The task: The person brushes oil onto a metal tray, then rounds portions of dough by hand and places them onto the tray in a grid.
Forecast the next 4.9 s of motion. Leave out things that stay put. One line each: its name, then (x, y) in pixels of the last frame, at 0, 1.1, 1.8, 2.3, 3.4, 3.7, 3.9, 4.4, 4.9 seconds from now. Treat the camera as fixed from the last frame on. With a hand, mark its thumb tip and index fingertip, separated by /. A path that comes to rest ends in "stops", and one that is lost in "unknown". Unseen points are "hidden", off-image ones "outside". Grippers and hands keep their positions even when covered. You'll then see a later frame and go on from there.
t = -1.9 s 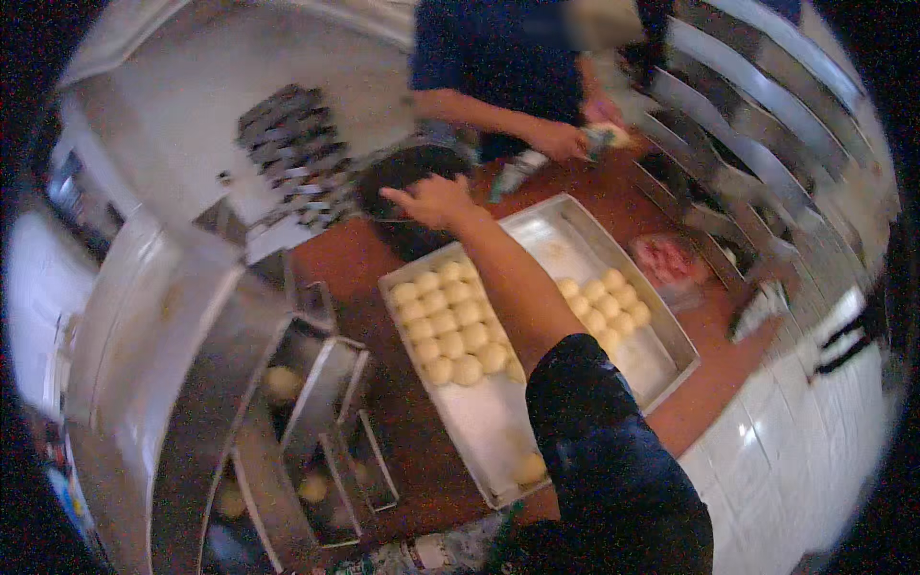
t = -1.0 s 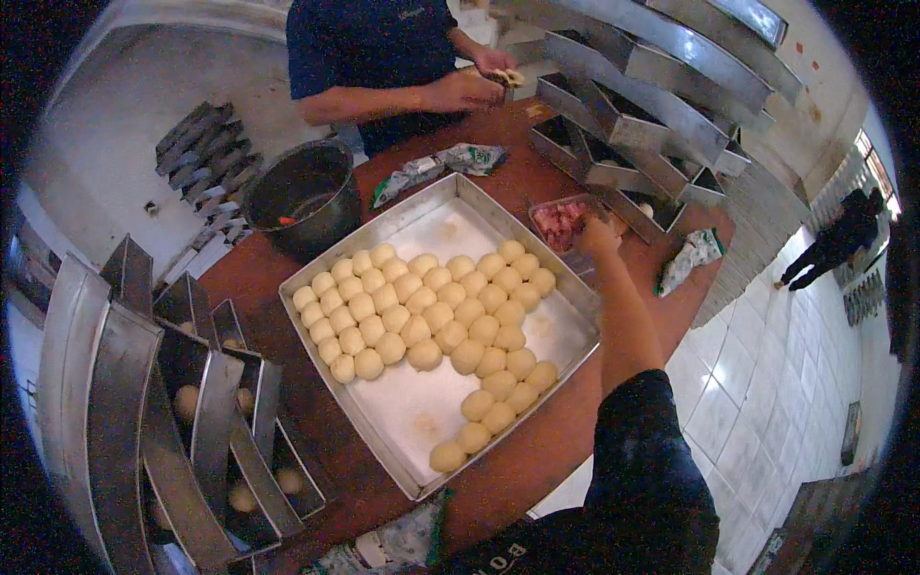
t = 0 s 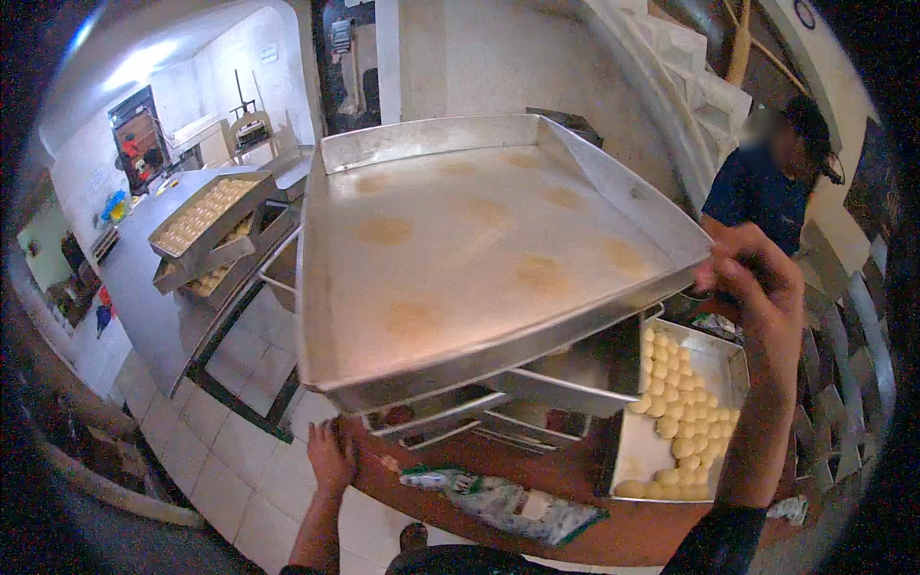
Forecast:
pale dough ball: (667, 427) (664, 421) (447, 523) (358, 502) (414, 508) (375, 461) (401, 462) (410, 463) (386, 467)
left hand: (348, 440)/(333, 423) (343, 463)/(329, 438) (448, 534)/(451, 508) (368, 488)/(367, 486) (403, 503)/(404, 496) (376, 475)/(375, 459) (401, 479)/(397, 458) (414, 483)/(411, 456) (378, 491)/(378, 467)
right hand: (722, 270)/(720, 259) (670, 428)/(676, 418) (502, 535)/(504, 503) (518, 532)/(527, 487) (443, 514)/(453, 486) (462, 495)/(471, 452) (469, 493)/(473, 456) (477, 492)/(475, 465) (461, 509)/(459, 462)

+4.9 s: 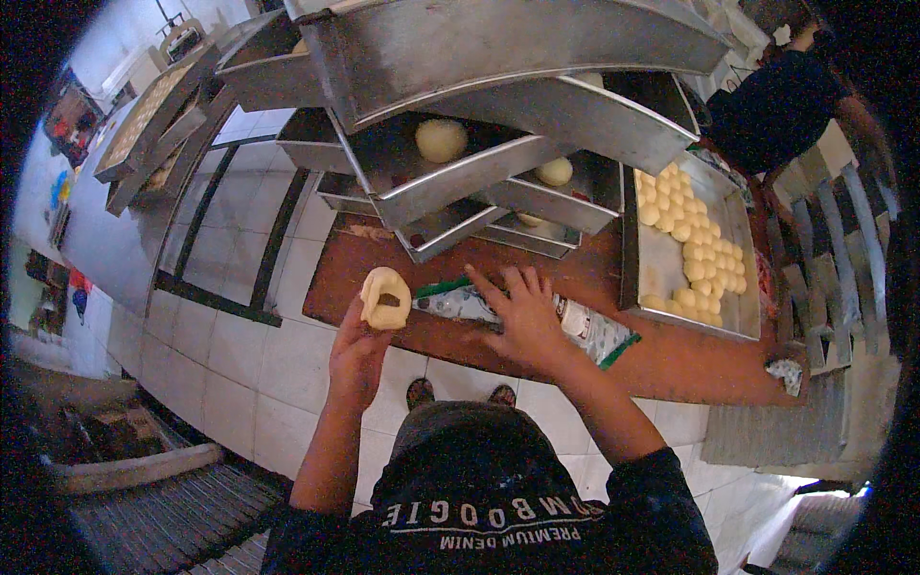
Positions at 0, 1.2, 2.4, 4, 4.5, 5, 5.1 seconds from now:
pale dough ball: (385, 299) (493, 327) (475, 366) outside (420, 13) stops
left hand: (382, 327)/(377, 299) (483, 310)/(479, 299) (460, 248)/(530, 271) (391, 304)/(372, 292) (391, 296)/(370, 277) (371, 285)/(351, 272) (371, 282)/(350, 267)
right hand: (480, 335)/(471, 271) (511, 333)/(516, 315) (491, 378)/(492, 368) (446, 13)/outside outside (697, 231)/(701, 228) (664, 279)/(672, 275)

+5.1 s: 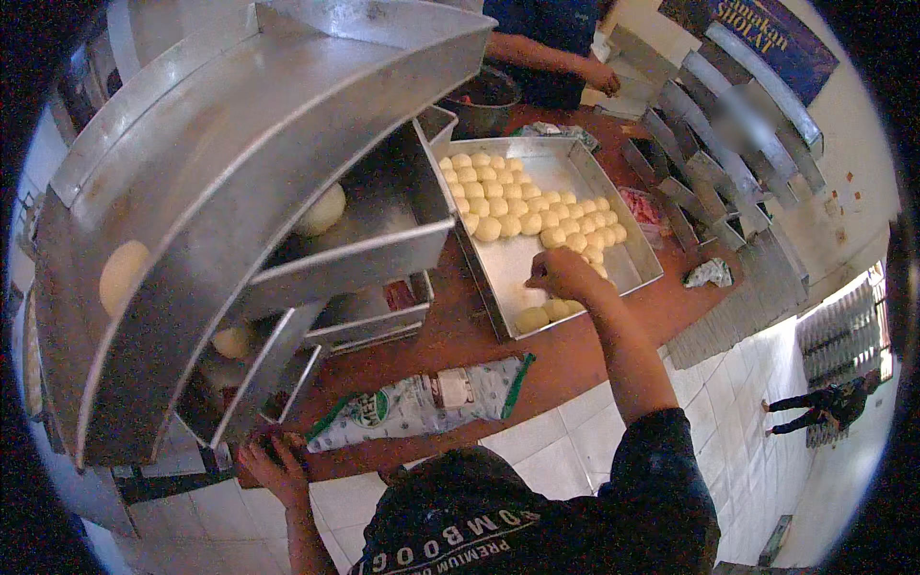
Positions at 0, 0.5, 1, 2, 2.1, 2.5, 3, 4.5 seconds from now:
green and white filling bag: (424, 402) (424, 402) (402, 408) (417, 393) (416, 389) (423, 386) (418, 402) (420, 404)
pale dough ball: (548, 286) (501, 299) (302, 498) (299, 446) (305, 441) (314, 439) (302, 455) (385, 465)
left hand: (276, 435)/(255, 429) (347, 475)/(322, 444) (310, 494)/(312, 483) (318, 455)/(305, 442) (328, 453)/(312, 436) (335, 450)/(315, 426) (320, 479)/(299, 454) (370, 445)/(363, 431)
right hand: (535, 284)/(542, 276) (521, 320)/(502, 291) (382, 425)/(375, 408) (372, 421)/(349, 386) (375, 418)/(352, 385) (382, 412)/(362, 389) (375, 441)/(338, 395) (391, 456)/(379, 442)

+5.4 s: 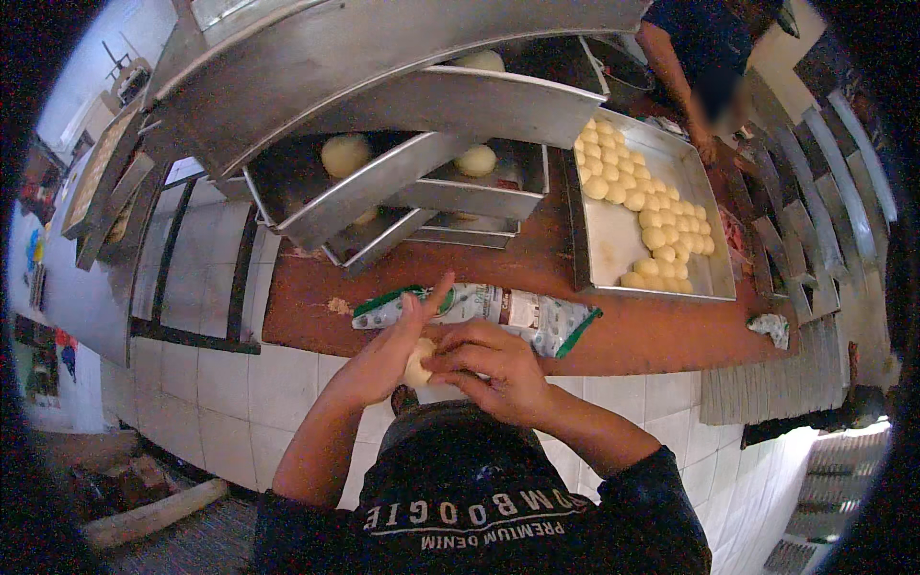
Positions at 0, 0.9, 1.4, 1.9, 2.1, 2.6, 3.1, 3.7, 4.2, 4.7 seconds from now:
pale dough ball: (420, 364) (440, 340) outside (444, 14) (449, 9) outside outside outside outside hidden
pale dough ball: (653, 237) (653, 237) (653, 237) (653, 237) (653, 237) (653, 237) (650, 239) (448, 353) (348, 344) (382, 363)
left hand: (406, 294)/(443, 297) (450, 332)/(430, 294) (336, 297)/(319, 282) (332, 299)/(313, 288) (332, 296)/(313, 285) (328, 296)/(302, 283) (300, 309)/(292, 303) (449, 354)/(439, 316) (350, 343)/(330, 312) (377, 359)/(359, 349)
right hand: (440, 375)/(436, 363) (453, 374)/(410, 331) outside (436, 33)/(437, 20) (421, 20)/(420, 10) outside (643, 239)/(653, 222) (487, 343)/(475, 300) (454, 333)/(449, 284) (417, 353)/(421, 335)

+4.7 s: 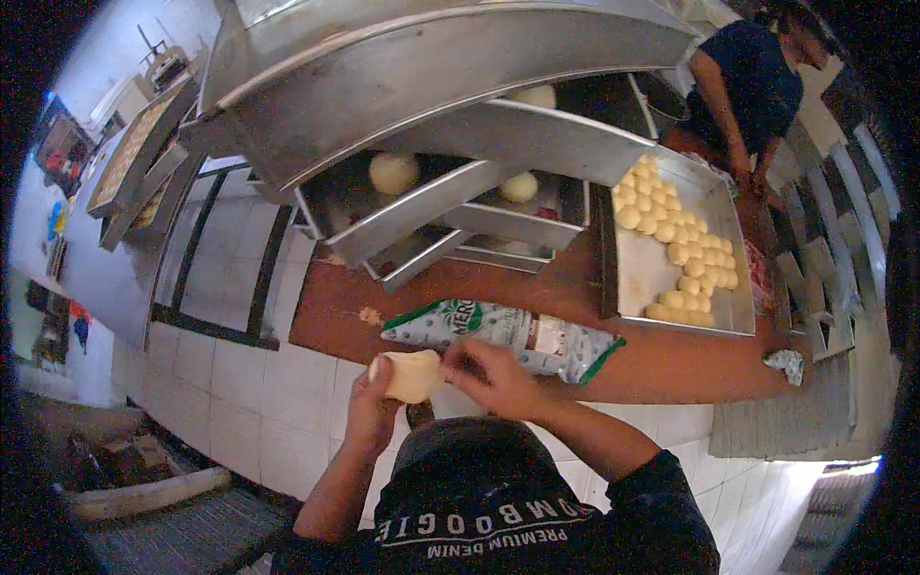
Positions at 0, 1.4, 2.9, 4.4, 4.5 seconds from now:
pale dough ball: (408, 375) (356, 327) (464, 367) (526, 352) (599, 295)
left hand: (404, 371)/(387, 359) (367, 358)/(353, 330) (455, 348)/(457, 343) (465, 359)/(453, 327) (427, 350)/(415, 326)
right hand: (446, 369)/(451, 352) (438, 345)/(435, 293) (476, 359)/(468, 339) (546, 376)/(505, 315) (610, 325)/(568, 226)

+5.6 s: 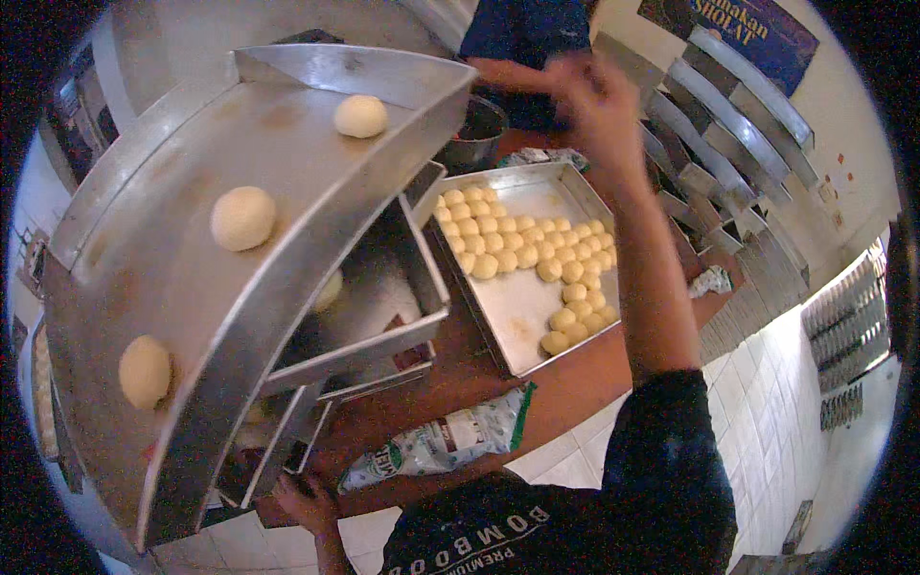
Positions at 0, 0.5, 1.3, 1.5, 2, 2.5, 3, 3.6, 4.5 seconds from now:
green and white filling bag: (438, 443) (438, 443) (438, 428) (449, 442) (428, 440) (431, 419) (434, 427) (476, 452) (476, 452)
pale dough ball: (549, 270) (566, 274) (315, 516) (337, 513) (330, 515) (333, 473) (303, 494) (388, 492) (419, 487)
left hand: (308, 475)/(280, 469) (299, 479)/(271, 469) (328, 510)/(321, 493) (350, 511)/(330, 494) (314, 518)/(326, 499) (353, 482)/(331, 460) (317, 509)/(302, 483) (391, 482)/(379, 458) (398, 472)/(399, 461)
right hand: (547, 74)/(543, 71) (570, 289)/(568, 275) (404, 465)/(379, 424) (395, 477)/(385, 457) (390, 467)/(378, 432) (390, 446)/(381, 422) (393, 456)/(374, 425) (413, 488)/(398, 474) (427, 481)/(417, 466)

